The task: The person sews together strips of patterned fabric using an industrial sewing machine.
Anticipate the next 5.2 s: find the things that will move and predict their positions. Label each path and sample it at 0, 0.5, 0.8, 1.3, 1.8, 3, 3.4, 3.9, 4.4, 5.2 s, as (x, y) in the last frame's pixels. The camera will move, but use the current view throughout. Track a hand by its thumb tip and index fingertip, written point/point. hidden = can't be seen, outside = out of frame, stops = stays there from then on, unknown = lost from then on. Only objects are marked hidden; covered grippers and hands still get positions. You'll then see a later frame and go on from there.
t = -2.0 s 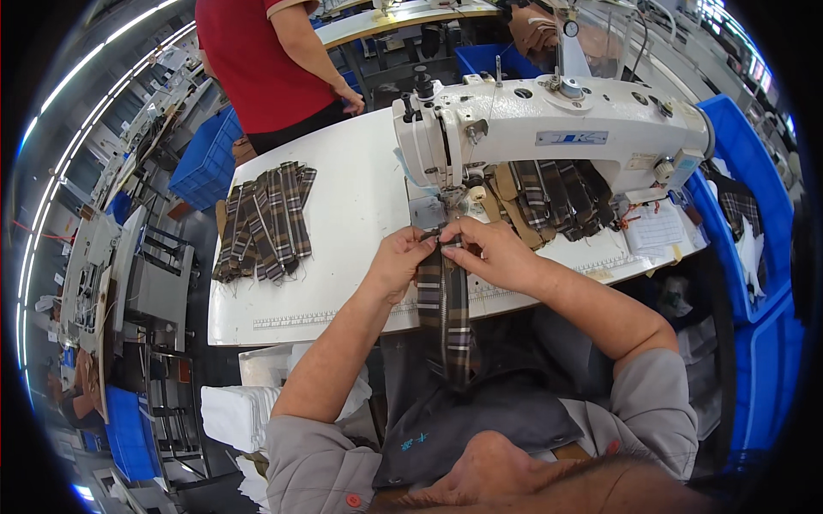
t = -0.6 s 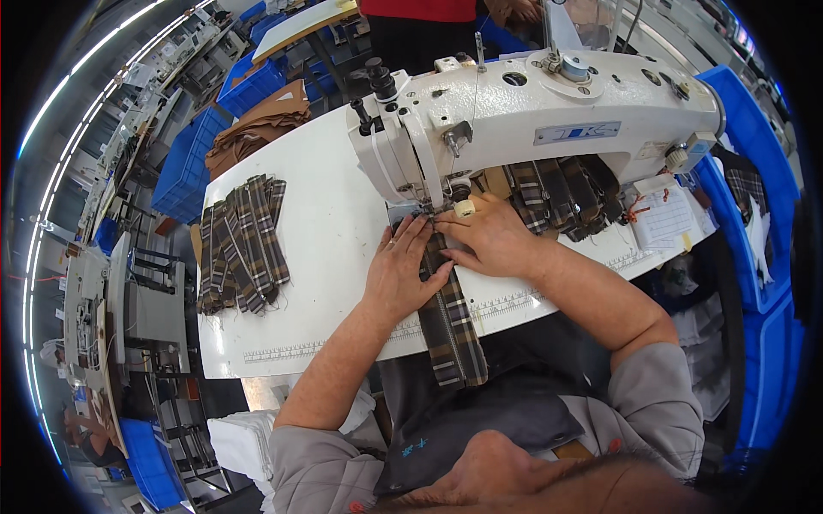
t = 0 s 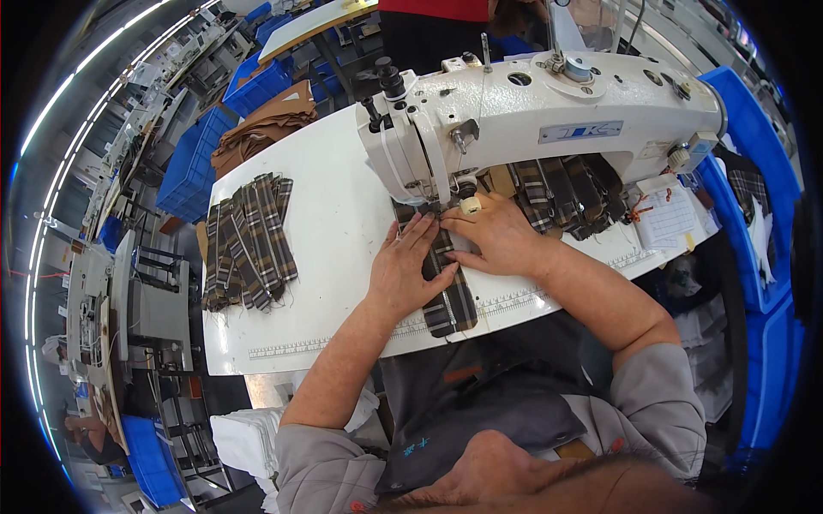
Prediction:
brown plaid fabric strip with zipper: (438, 263) (424, 212) (408, 205) (379, 178) (362, 233) (448, 309) (444, 297) (434, 253) (418, 210) (376, 157)
left hand: (451, 268)/(432, 222) (449, 266)/(433, 225) (448, 264)/(431, 225) (446, 250)/(426, 209) (375, 256)/(351, 227) (457, 288)/(426, 221) (454, 284)/(428, 220) (453, 280)/(429, 227) (448, 267)/(431, 230) (413, 220)/(415, 210)

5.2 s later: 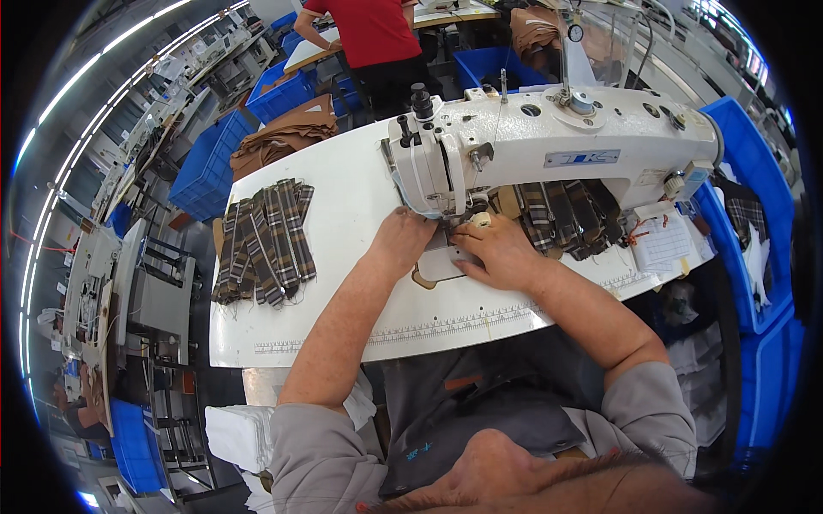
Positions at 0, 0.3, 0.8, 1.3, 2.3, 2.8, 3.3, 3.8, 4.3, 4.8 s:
brown plaid fabric strip with zipper: (395, 173) (375, 179) (286, 234) (295, 237) stops
brown plaid fabric strip with zipper: hidden hidden hidden hidden (559, 208) (467, 317) (453, 319) (451, 317) (445, 274) (433, 237)
left hand: (423, 235)/(426, 226) (380, 226)/(384, 214) (321, 293)/(320, 265) (442, 296)/(454, 266) (439, 295)/(450, 266) (475, 306)/(474, 258) (465, 295)/(439, 241) (461, 287)/(437, 235) (459, 288)/(442, 243) (456, 283)/(446, 253)
right hand: (460, 265)/(458, 243) (461, 260)/(457, 244) (505, 230)/(512, 205) (542, 235)/(541, 203) (540, 222)/(548, 217) (462, 395)/(470, 385) (458, 276)/(454, 245) stops

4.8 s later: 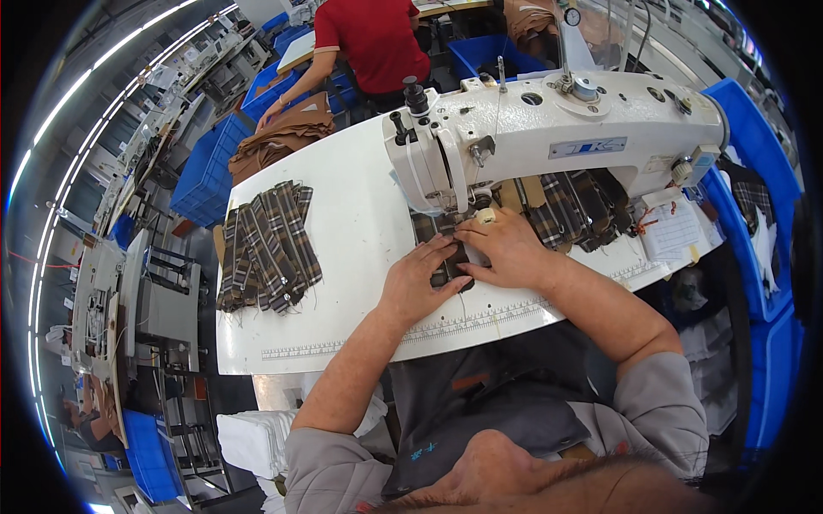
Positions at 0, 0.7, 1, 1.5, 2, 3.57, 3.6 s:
brown plaid fabric strip with zipper: (438, 234) (418, 204) (381, 219) (397, 279) (428, 318) (451, 267) (451, 263)
left hand: (464, 280)/(452, 249) (433, 239)/(438, 224) (432, 233)/(436, 224) (464, 259)/(467, 253) (440, 265)/(445, 243) (463, 279)/(446, 233) (462, 279)/(445, 233)
right hand: (468, 268)/(462, 237) (467, 264)/(462, 238) (466, 263)/(464, 239) (476, 266)/(482, 260) (473, 268)/(462, 244) (464, 266)/(462, 235) (464, 267)/(461, 235)

